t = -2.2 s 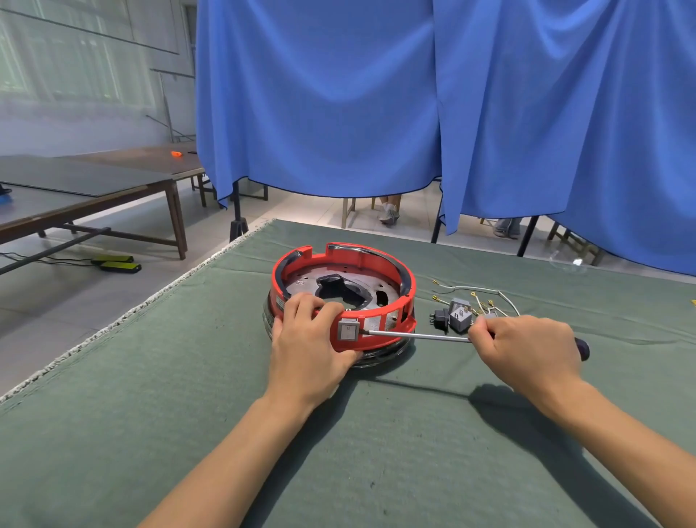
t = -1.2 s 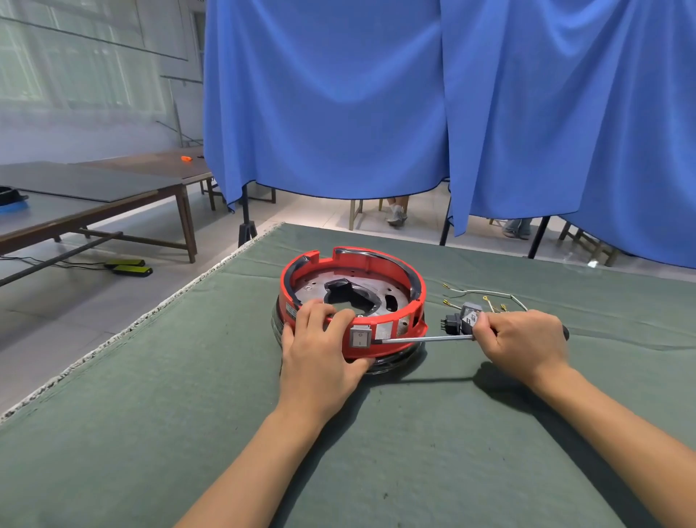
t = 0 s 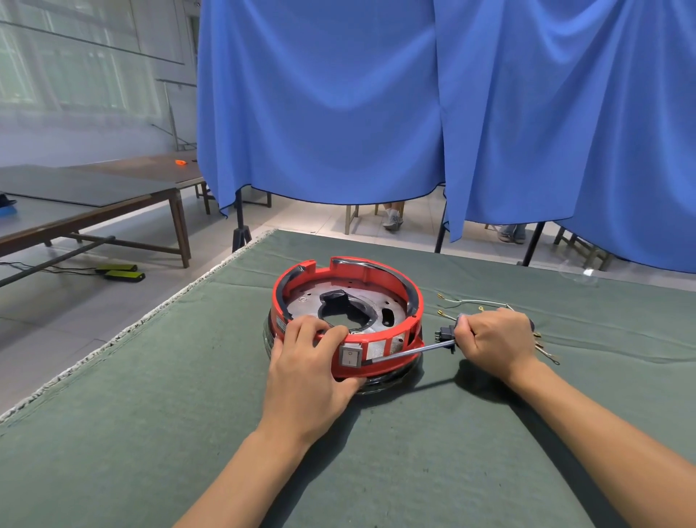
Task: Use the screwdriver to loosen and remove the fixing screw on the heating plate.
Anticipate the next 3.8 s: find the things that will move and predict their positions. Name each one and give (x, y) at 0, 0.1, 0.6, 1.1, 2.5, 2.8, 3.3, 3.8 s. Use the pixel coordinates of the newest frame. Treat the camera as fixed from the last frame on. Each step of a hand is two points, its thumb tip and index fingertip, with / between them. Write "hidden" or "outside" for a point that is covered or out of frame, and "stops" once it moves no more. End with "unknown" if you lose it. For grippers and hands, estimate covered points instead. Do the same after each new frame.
round red and metal heating plate: (347, 320) (346, 320) (342, 320) (343, 320) (343, 324) (344, 323) (353, 326) (359, 332)
black and orange screwdriver: (462, 341) (463, 340) (473, 357) (455, 336) (472, 363) (472, 364) (479, 374) (479, 384)
left hand: (359, 377)/(341, 334) (359, 380)/(341, 336) (363, 381)/(343, 336) (361, 380)/(342, 336) (370, 374)/(351, 322) (366, 370)/(353, 328) (359, 374)/(362, 335) (372, 376)/(377, 342)
right hand: (463, 309)/(476, 340) (463, 308)/(476, 340) (481, 331)/(497, 363) (456, 304)/(463, 334) (462, 330)/(492, 362) (458, 330)/(484, 356) (468, 342)/(498, 370) (472, 356)/(504, 390)

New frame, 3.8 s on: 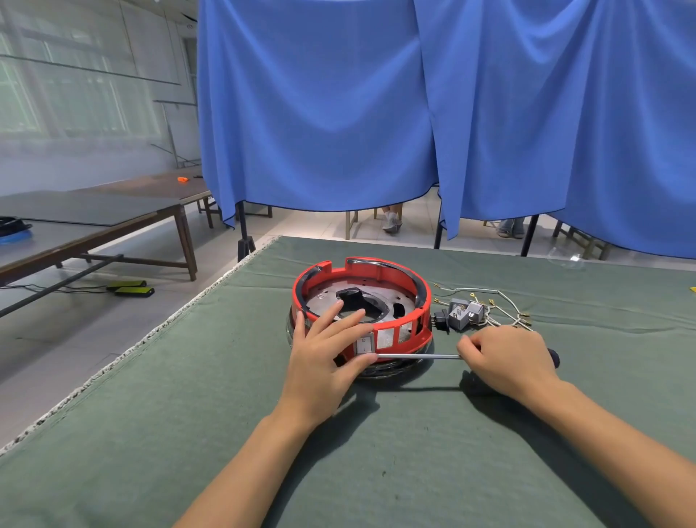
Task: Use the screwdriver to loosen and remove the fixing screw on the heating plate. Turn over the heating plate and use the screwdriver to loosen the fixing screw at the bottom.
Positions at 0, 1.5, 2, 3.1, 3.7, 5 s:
round red and metal heating plate: (361, 315) (359, 316) (367, 316) (393, 358) (397, 368) (402, 365)
black and orange screwdriver: (471, 357) (520, 314) (489, 337) (500, 324) (421, 316) (391, 247)
left hand: (375, 352)/(377, 323) (374, 355)/(363, 318) (377, 320)/(362, 321) (289, 301)/(316, 326) (389, 317)/(374, 320) (312, 318)/(319, 328)
right hand: (463, 334)/(493, 361) (479, 313)/(512, 323) (463, 343)/(482, 359) (478, 337)/(491, 341) (398, 319)/(424, 308) (400, 185)/(411, 203)

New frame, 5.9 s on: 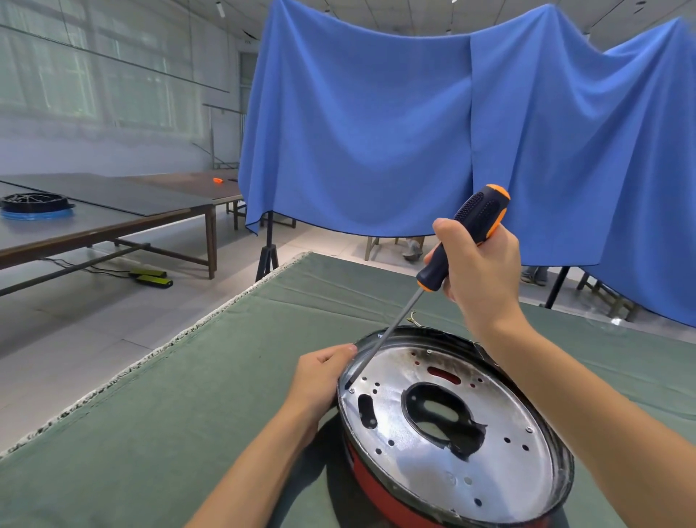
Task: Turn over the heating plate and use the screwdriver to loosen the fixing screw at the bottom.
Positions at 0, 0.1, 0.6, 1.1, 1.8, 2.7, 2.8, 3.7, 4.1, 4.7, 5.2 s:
black and orange screwdriver: (426, 283) (425, 283) (414, 281) (387, 272) (380, 272) (402, 274) (404, 277) (396, 278) (411, 276) (400, 275) (404, 279)
small fixing screw: (351, 392) (351, 392) (351, 392) (351, 392) (355, 386) (360, 387) (361, 389) (366, 388) stops
left hand: (357, 348)/(366, 361) (356, 347)/(368, 360) (355, 346)/(369, 360) (369, 345)/(370, 364) (368, 343)/(373, 366) (364, 344)/(364, 362) (363, 345)/(367, 369) (365, 347)/(374, 365) (363, 346)/(373, 359) (365, 346)/(376, 356) (364, 345)/(378, 350)
right hand: (439, 224)/(447, 244) (435, 223)/(444, 242) (418, 226)/(431, 242) (376, 230)/(385, 232) (363, 182)/(376, 203) (409, 183)/(432, 193) (405, 176)/(431, 191) (375, 190)/(416, 206) (407, 194)/(439, 203) (402, 203)/(402, 204) (389, 220)/(394, 209)

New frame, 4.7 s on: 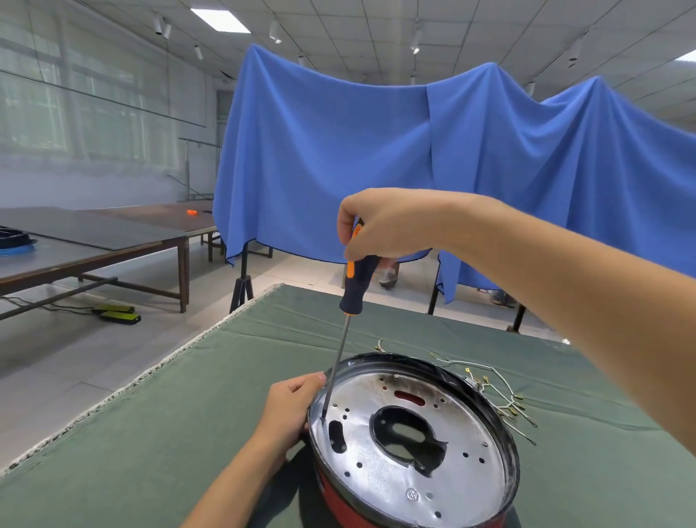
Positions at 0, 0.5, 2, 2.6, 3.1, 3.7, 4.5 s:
black and orange screwdriver: (350, 309) (352, 312) (354, 315) (358, 313) (354, 314) (359, 315) (362, 317)
left hand: (327, 377)/(338, 386) (326, 375)/(339, 380) (325, 376)/(334, 387) (324, 376)/(338, 382) (323, 376)/(331, 393) (323, 375)/(331, 397) (321, 390)/(321, 374)
right hand: (349, 244)/(350, 246) (337, 260)/(342, 251) (341, 255)/(353, 239) (354, 242)/(360, 237) (330, 235)/(352, 242) (354, 238)/(358, 230) (349, 243)/(368, 241)

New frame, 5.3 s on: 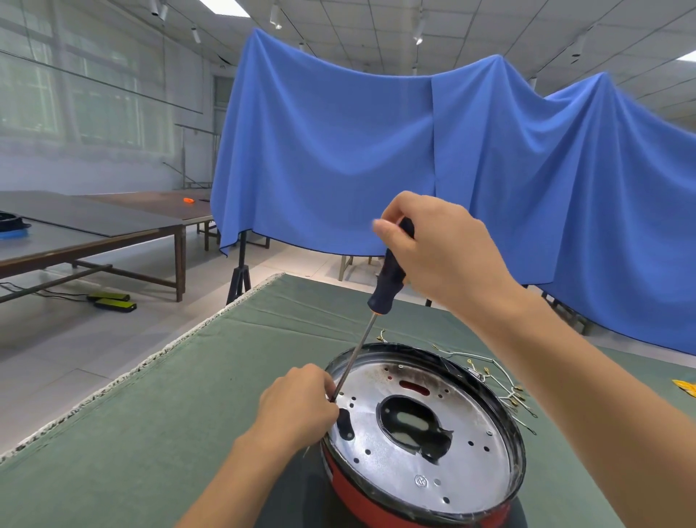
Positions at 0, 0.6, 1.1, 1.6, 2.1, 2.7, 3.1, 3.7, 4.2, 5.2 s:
black and orange screwdriver: (378, 307) (375, 304) (415, 299) (454, 316) (441, 326) (386, 351) (376, 357) (372, 360) (369, 361) (367, 365)
small fixing screw: (331, 403) (333, 402) (330, 393) (330, 378) hidden hidden hidden hidden hidden hidden
left hand: (323, 402)/(338, 396) (323, 406)/(338, 401) (321, 396)/(330, 402) (347, 379)/(332, 389) (288, 337)/(296, 371) (285, 369)/(290, 357) (274, 388)/(292, 373) (256, 360)/(267, 355) (256, 354)/(263, 335) (250, 353)/(256, 339)
right hand: (371, 218)/(384, 225) (375, 240)/(376, 225) (456, 221)/(453, 223) (509, 264)/(506, 264) (497, 313)/(503, 322) (422, 346)/(427, 348) (403, 366)/(420, 365) (390, 377)/(399, 368) (385, 390)/(395, 376) (381, 397)/(391, 380)

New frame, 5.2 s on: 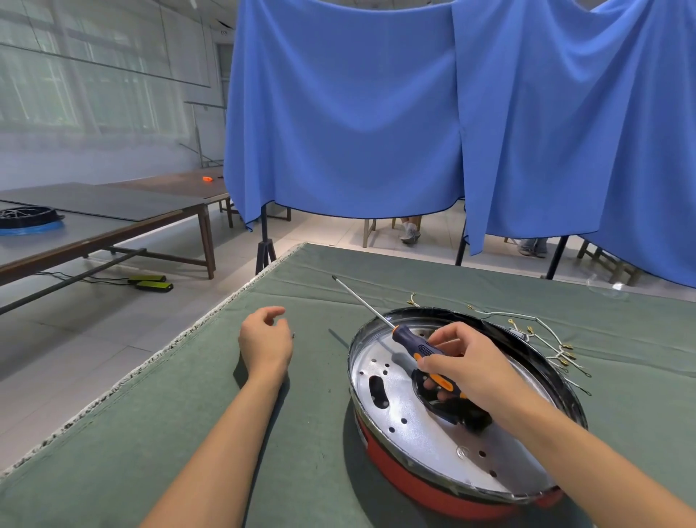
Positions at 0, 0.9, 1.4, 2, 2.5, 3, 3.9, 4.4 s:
round red and metal heating plate: (461, 409) (467, 411) (465, 419) (452, 404) (455, 402) (455, 400) (457, 397) (458, 395)
black and orange screwdriver: (398, 331) (500, 279) (489, 300) (499, 291) (472, 288) (473, 289) (414, 242) (388, 236)
left hand: (276, 325)/(281, 311) (381, 308)/(382, 301) (362, 344)/(349, 353) (355, 339)/(345, 355) (361, 346)/(391, 337) stops
right hand: (416, 364)/(426, 346) (568, 204)/(587, 232) (570, 250)/(567, 275) (551, 252)/(560, 264) (507, 240)/(516, 253) (506, 238)/(515, 250) (413, 181)/(431, 178) (372, 162)/(388, 160)

